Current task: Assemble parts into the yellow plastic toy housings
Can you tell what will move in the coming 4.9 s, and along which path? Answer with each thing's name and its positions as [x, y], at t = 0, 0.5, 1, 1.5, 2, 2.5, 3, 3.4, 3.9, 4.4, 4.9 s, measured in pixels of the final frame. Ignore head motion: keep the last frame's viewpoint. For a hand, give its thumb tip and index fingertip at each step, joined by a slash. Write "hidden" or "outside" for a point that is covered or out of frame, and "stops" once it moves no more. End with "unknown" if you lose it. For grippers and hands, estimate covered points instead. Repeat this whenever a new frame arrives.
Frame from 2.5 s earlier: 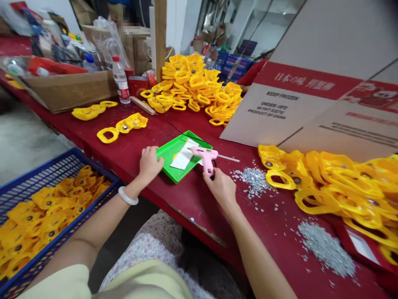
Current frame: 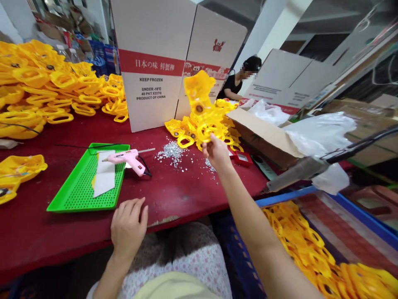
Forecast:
yellow plastic toy housing: [201, 104] [179, 205] [176, 196] [180, 196] [179, 197] [179, 198] [179, 199] [179, 199] [179, 199] [176, 197] [175, 196]
right hand: [212, 131]/[209, 142] [210, 207]/[217, 218] [214, 199]/[215, 203] [203, 204]/[200, 201] [195, 198]/[192, 199] [189, 191]/[188, 180] [173, 200]/[170, 192] [177, 200]/[175, 192] [183, 196]/[181, 194] [182, 196]/[181, 197] [178, 199]/[177, 200]

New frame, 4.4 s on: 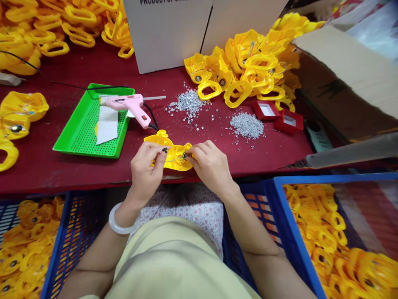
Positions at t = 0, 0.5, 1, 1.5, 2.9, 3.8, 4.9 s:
gray electric screwdriver: [353, 152] [353, 152] [353, 152] [353, 152] outside [358, 217] [290, 119]
left hand: [166, 152]/[170, 151] [174, 162]/[174, 165] [174, 163]/[176, 164] [175, 163]/[176, 164] [194, 127]/[197, 129] [215, 199]/[212, 198] [181, 160]/[187, 139]
right hand: [187, 155]/[186, 156] [181, 158]/[181, 158] [181, 158]/[182, 159] [181, 159]/[181, 158] [330, 150]/[318, 136] [330, 220]/[297, 190] [231, 115]/[229, 102]

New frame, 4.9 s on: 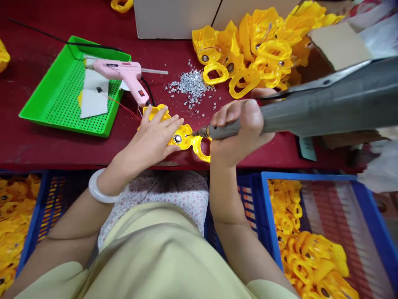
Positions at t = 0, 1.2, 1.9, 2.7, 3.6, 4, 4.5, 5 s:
yellow plastic toy housing: [178, 135] [177, 135] [182, 140] stops
gray electric screwdriver: [305, 112] [257, 82] hidden hidden hidden hidden hidden [241, 123]
left hand: [178, 146]/[187, 124] [178, 144]/[180, 125] [195, 111]/[198, 108] [209, 111]/[214, 112] [196, 177]/[191, 177] [195, 176]/[193, 169] [182, 149]/[191, 125] [183, 151]/[189, 127]
right hand: [251, 97]/[249, 81] [205, 95]/[213, 92] [311, 199]/[318, 169] [283, 188]/[309, 171] [279, 191]/[296, 179] [294, 186]/[310, 172] [247, 126]/[261, 114] [231, 128]/[236, 116]

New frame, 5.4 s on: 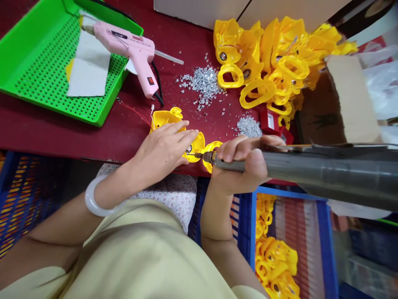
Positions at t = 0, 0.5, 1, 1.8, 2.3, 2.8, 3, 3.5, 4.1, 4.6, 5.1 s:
yellow plastic toy housing: [188, 143] [189, 144] [185, 154] [178, 163] [177, 166] [178, 164] [179, 166] [174, 165] [178, 169] stops
gray electric screwdriver: hidden hidden [380, 210] outside stops
left hand: [184, 157]/[197, 133] [183, 159]/[195, 141] [178, 165]/[182, 163] [158, 142]/[159, 137] [158, 141]/[164, 132] [160, 145]/[166, 130] [169, 137]/[181, 124] [188, 137]/[190, 133] [183, 138]/[178, 140] [183, 145]/[188, 143] [185, 148]/[189, 142]
right hand: [253, 150]/[271, 144] [259, 145]/[254, 133] [300, 176]/[325, 174] [202, 171]/[201, 165] [169, 134]/[166, 133] [183, 130]/[181, 132] [187, 136]/[185, 138] [191, 147]/[185, 148] [194, 146]/[191, 148] [195, 143]/[193, 147] [199, 143]/[195, 143]

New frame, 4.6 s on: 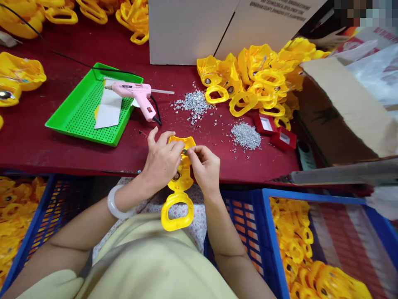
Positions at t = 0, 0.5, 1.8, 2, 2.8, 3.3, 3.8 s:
yellow plastic toy housing: [180, 177] [180, 177] [180, 170] [183, 170] stops
gray electric screwdriver: [345, 176] [345, 176] [383, 151] [352, 125] hidden hidden hidden
left hand: [179, 153]/[183, 151] [182, 156]/[184, 150] [186, 145]/[186, 144] [187, 147]/[188, 141] [206, 175]/[203, 175] [207, 184]/[205, 185] [205, 183]/[205, 184]
right hand: [189, 150]/[188, 154] [192, 150]/[189, 151] [325, 159]/[334, 153] [295, 134]/[298, 128] [347, 189]/[347, 165] outside [382, 202]/[369, 187]

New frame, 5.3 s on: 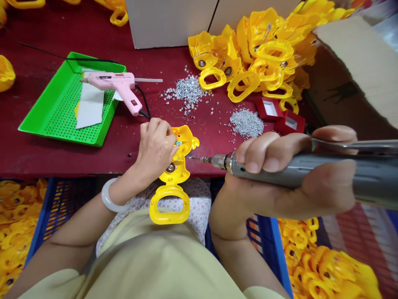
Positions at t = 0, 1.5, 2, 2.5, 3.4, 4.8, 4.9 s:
yellow plastic toy housing: [175, 169] [176, 176] [174, 175] [173, 179] [184, 164] [187, 160] [188, 159]
gray electric screwdriver: [314, 172] [278, 124] [352, 151] [363, 151] [366, 157] stops
left hand: [177, 142]/[173, 144] [183, 144]/[180, 149] [178, 149]/[174, 148] [159, 142]/[158, 141] [149, 157]/[150, 158] [160, 156]/[161, 154] [162, 155]/[167, 153]
right hand: [330, 158]/[326, 142] [202, 130]/[202, 120] [287, 128]/[291, 118] [292, 149]/[313, 143] [178, 170]/[169, 163] [183, 182]/[186, 175] [185, 181]/[185, 175]

